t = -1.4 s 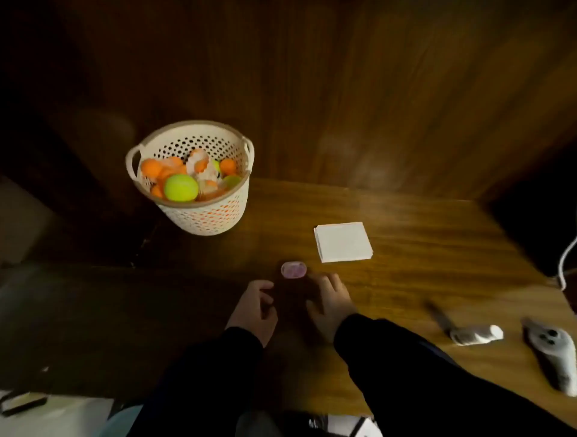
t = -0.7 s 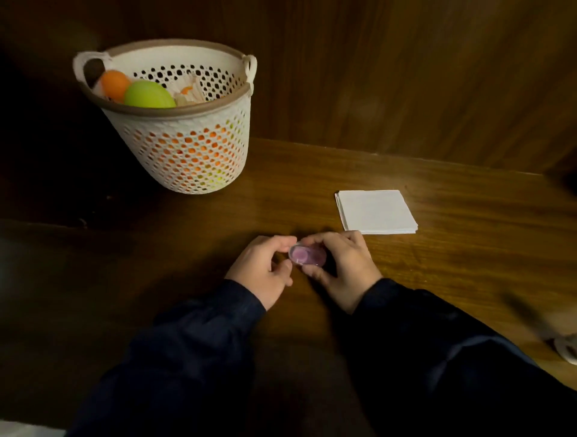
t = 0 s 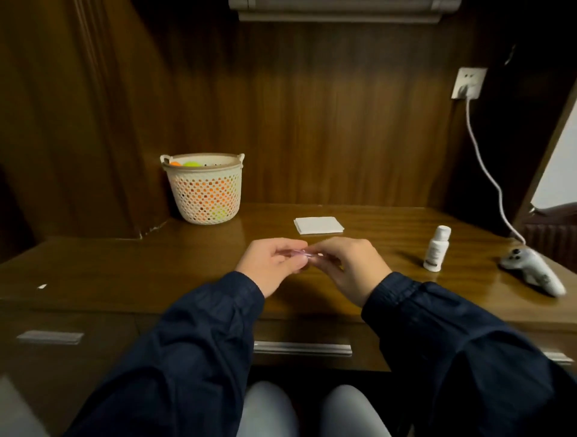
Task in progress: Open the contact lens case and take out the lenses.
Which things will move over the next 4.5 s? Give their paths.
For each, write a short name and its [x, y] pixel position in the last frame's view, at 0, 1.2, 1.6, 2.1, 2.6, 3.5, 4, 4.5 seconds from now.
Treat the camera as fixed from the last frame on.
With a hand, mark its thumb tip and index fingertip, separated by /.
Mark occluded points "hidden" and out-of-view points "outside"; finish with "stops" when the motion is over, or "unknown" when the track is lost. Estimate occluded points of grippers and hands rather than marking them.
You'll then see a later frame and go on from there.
clear two-well contact lens case: hidden [312, 254] [316, 258] [308, 252] [308, 252] [301, 246] [319, 232] [322, 239]
pink round cap: hidden [318, 254] [322, 258] [313, 251] [313, 251] [304, 249] [321, 237] [325, 242]
pink round cap: hidden [308, 252] [310, 256] [303, 251] [302, 251] [297, 243] [317, 227] [325, 248]
left hand: [301, 261]/[306, 245] [307, 260]/[306, 237] [308, 264]/[304, 233] [304, 257]/[294, 229] [304, 260]/[294, 230] [307, 263]/[299, 231] [306, 258]/[297, 229] [303, 251]/[298, 235]
right hand: [309, 257]/[304, 251] [316, 236]/[315, 234] [327, 237]/[326, 235] [313, 248]/[316, 244] [310, 253]/[316, 246] [306, 247]/[309, 249] [322, 232]/[322, 232] [325, 244]/[328, 230]

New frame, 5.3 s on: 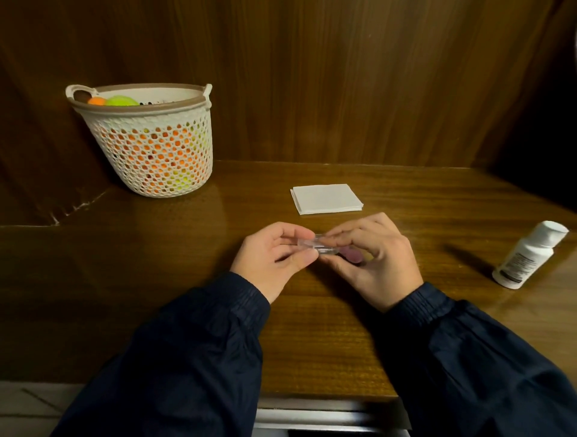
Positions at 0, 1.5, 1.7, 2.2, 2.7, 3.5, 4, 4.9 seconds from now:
clear oval hinged box: [317, 245] [278, 234] stops
clear two-well contact lens case: [347, 256] [316, 271] stops
pink round cap: [355, 256] [325, 269] [323, 269] [324, 268] [324, 267] [324, 267] [324, 266] [350, 247]
pink round cap: [343, 250] [308, 266] stops
left hand: [311, 258]/[310, 238] [310, 260]/[318, 253] [307, 260]/[316, 249] stops
right hand: [320, 255]/[324, 240] [317, 272]/[323, 267] [319, 273]/[316, 263] [312, 277]/[330, 253] [314, 273]/[330, 251] [320, 269]/[321, 242] [314, 274]/[320, 249] [355, 235]/[359, 249]

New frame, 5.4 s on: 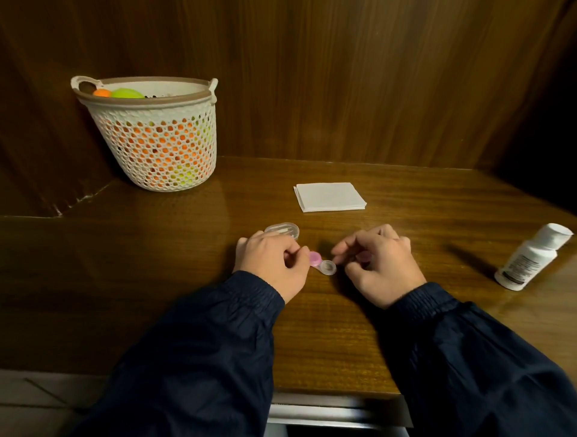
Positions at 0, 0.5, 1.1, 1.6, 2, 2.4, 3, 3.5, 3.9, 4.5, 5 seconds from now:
pink round cap: [314, 259] [321, 257] [328, 264] stops
left hand: [304, 243]/[296, 265] [322, 257]/[313, 251] [321, 259]/[314, 252] stops
right hand: [350, 262]/[335, 257] [345, 266]/[329, 264] [319, 263]/[329, 258] [320, 267]/[332, 263] [322, 268]/[323, 254] [325, 266]/[326, 247] [323, 269]/[322, 246] [321, 270]/[321, 237] [321, 264]/[321, 230] [318, 271]/[322, 233] [317, 281]/[320, 241]

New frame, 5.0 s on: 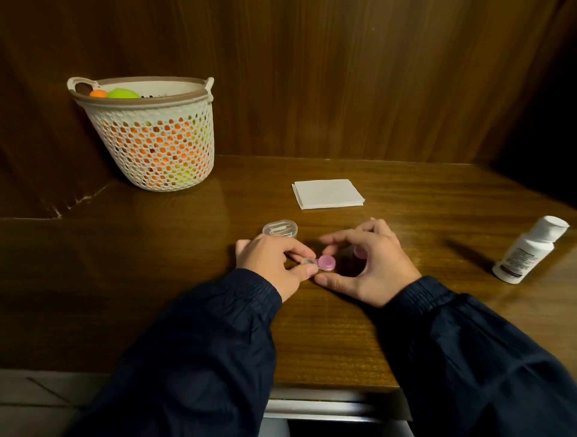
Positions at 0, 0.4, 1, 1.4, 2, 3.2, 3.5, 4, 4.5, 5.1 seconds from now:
clear two-well contact lens case: [317, 264] [318, 264] [318, 263] [318, 264] [318, 263] outside outside outside outside outside
pink round cap: [326, 262] [327, 262] [327, 261] [352, 228] [343, 248] stops
left hand: [315, 256]/[312, 253] [317, 257]/[312, 253] [317, 257]/[312, 253] [315, 257]/[312, 253] [315, 257]/[311, 252] outside outside outside outside outside
right hand: [315, 277]/[319, 238] [314, 280]/[315, 239] [319, 267]/[318, 248] [348, 236]/[345, 219] [338, 250]/[335, 241] outside outside outside outside outside

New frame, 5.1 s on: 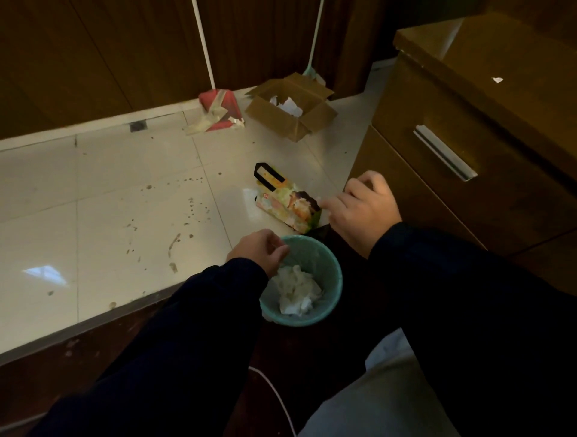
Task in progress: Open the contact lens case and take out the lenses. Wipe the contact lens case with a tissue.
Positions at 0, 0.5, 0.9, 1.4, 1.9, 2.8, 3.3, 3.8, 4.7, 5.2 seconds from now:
clear two-well contact lens case: [333, 227] [342, 220] [350, 215] outside outside outside stops
left hand: [288, 245]/[280, 248] [279, 246]/[283, 249] [292, 230]/[312, 209] outside outside outside outside outside outside outside
right hand: [336, 202]/[331, 201] [322, 238]/[326, 239] [351, 222]/[353, 210] outside outside outside outside outside outside outside

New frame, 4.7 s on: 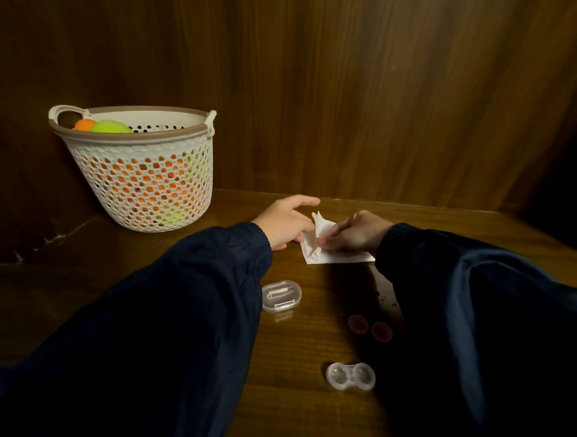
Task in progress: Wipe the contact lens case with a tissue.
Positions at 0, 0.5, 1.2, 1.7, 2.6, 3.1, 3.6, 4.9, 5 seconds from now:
white tissue sheet: [334, 241] [335, 242] [338, 241] [348, 234] [366, 201] [417, 275] outside [453, 411] [460, 415]
left hand: [313, 224]/[324, 201] [314, 221]/[323, 209] [313, 241]/[307, 246] [332, 242]/[327, 230] [318, 259]/[316, 222] [391, 281]/[360, 209] [450, 410]/[445, 402] [366, 401]/[355, 347] [360, 394]/[355, 358]
right hand: [316, 248]/[321, 246] [317, 247]/[323, 245] [330, 226]/[329, 232] [341, 228]/[347, 214] [402, 161]/[388, 172] [426, 198]/[409, 225] [453, 302]/[433, 290] [461, 370]/[436, 315] [476, 384]/[432, 340]

